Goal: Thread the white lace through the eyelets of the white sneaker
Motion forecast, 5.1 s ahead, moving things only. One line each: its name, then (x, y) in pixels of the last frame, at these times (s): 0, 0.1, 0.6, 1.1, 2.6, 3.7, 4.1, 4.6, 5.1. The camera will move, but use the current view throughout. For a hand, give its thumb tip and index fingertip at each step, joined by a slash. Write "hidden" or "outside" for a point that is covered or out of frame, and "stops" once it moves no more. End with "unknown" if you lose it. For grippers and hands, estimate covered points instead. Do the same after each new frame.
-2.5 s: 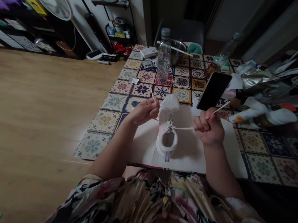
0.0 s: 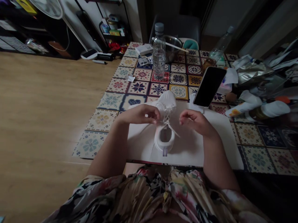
left hand: (158, 126)/(158, 123) (163, 128)/(163, 123) (162, 126)/(158, 126) (164, 121)/(161, 123) (169, 121)/(166, 118) (164, 113)/(163, 115) (166, 114)/(162, 114) (165, 132)/(164, 126) (165, 130)/(165, 128)
right hand: (179, 120)/(181, 124) (172, 129)/(176, 127) (174, 124)/(176, 128) (175, 120)/(174, 124) (168, 122)/(167, 122) (166, 134)/(169, 138) (170, 129)/(171, 129) (169, 127)/(169, 131) (174, 125)/(173, 127)

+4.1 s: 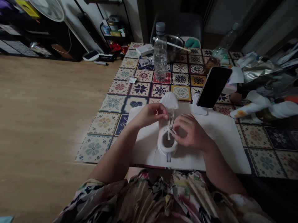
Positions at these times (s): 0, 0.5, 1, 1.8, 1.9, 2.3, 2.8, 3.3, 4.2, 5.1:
white shoelace: (169, 126) (170, 129) (171, 130) (169, 124) (172, 122) (171, 130) (176, 121) (176, 120) (173, 124) (172, 130)
left hand: (169, 117)/(165, 117) (168, 135)/(167, 129) (168, 133)/(168, 132) (162, 126)/(158, 128) (153, 119)/(151, 122) (152, 115)/(150, 113) (180, 124)/(174, 122) (178, 122)/(174, 120) (152, 93)/(151, 96) (159, 136)/(157, 133)
right hand: (173, 132)/(174, 133) (172, 131)/(172, 135) (177, 128)/(177, 130) (182, 131)/(181, 135) (197, 123)/(194, 130) (216, 107)/(209, 109) (178, 124)/(176, 125) (177, 124)/(175, 124) (208, 117)/(205, 119) (186, 129)/(183, 135)

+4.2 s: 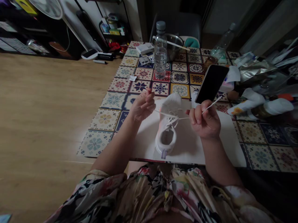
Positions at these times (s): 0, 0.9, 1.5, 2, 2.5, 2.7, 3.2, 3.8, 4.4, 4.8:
white shoelace: (172, 118) (172, 125) (170, 128) (166, 116) (165, 115) (166, 113) (166, 112) (169, 111) stops
left hand: (152, 89)/(152, 92) (159, 131)/(157, 129) (163, 134)/(160, 130) (161, 113)/(163, 113) (162, 113)/(161, 111) (163, 113)/(162, 107) (167, 115)/(165, 107) (170, 118)/(167, 110) stops
right hand: (206, 110)/(203, 113) (185, 124)/(182, 130) (177, 133)/(178, 130) (171, 118)/(173, 116) (173, 112)/(170, 111) (170, 112)/(170, 108) (163, 114)/(167, 110) (168, 108)/(170, 108) (168, 109)/(169, 110) (168, 107)/(171, 108)

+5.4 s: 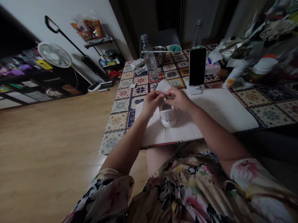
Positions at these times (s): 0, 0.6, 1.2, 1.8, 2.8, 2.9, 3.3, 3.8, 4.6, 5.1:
left hand: (166, 94)/(163, 97) (162, 96)/(161, 98) (161, 90)/(159, 97) (166, 105)/(164, 100) (134, 77)/(143, 87) (132, 77)/(141, 84) (165, 96)/(165, 93) (169, 97)/(164, 96) (163, 93)/(160, 93) (165, 93)/(160, 94)
right hand: (164, 100)/(166, 100) (167, 108)/(170, 109) (164, 104)/(168, 102) (171, 88)/(171, 93) (192, 68)/(183, 76) (197, 66)/(187, 71) (164, 96)/(163, 97) (164, 90)/(169, 90) (164, 95)/(163, 98) (165, 98)/(161, 97)

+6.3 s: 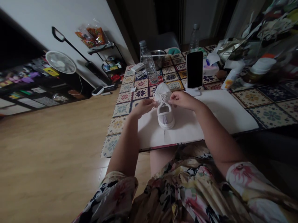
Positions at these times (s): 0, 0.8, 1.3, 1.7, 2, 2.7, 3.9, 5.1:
white shoelace: (163, 102) (163, 101) (163, 97) (162, 97) (164, 96) (163, 100) (160, 98) (160, 99)
left hand: (159, 105)/(157, 108) (154, 104)/(151, 107) (160, 96)/(158, 98) (161, 98)/(159, 98) (160, 96)/(159, 93) (160, 97)/(160, 95) (162, 99)/(161, 96) (162, 97)/(160, 102)
right hand: (167, 103)/(171, 103) (169, 98)/(171, 98) (163, 94)/(163, 93) (162, 95)/(162, 97) (170, 84)/(171, 96) (168, 100)/(173, 107) (160, 98)/(162, 98) (162, 102)/(162, 100)

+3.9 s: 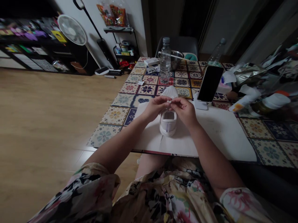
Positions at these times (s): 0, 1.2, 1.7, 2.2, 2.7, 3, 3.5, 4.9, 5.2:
white shoelace: (169, 103) (168, 104) (169, 106) (169, 105) (174, 107) (169, 109) (168, 105) (166, 102) (168, 103)
left hand: (171, 105)/(170, 101) (171, 103)/(167, 106) (169, 104)/(165, 104) (166, 100)/(163, 102) (169, 113)/(169, 109) (170, 112)/(170, 113) (166, 105)/(165, 113) (167, 104)/(165, 106) (169, 104)/(166, 107)
right hand: (169, 104)/(170, 103) (169, 107)/(170, 106) (169, 116)/(173, 118) (174, 108)/(173, 104) (187, 104)/(185, 107) (174, 111)/(171, 108) (171, 109)/(171, 112) (168, 104)/(166, 104) (170, 102)/(169, 104)

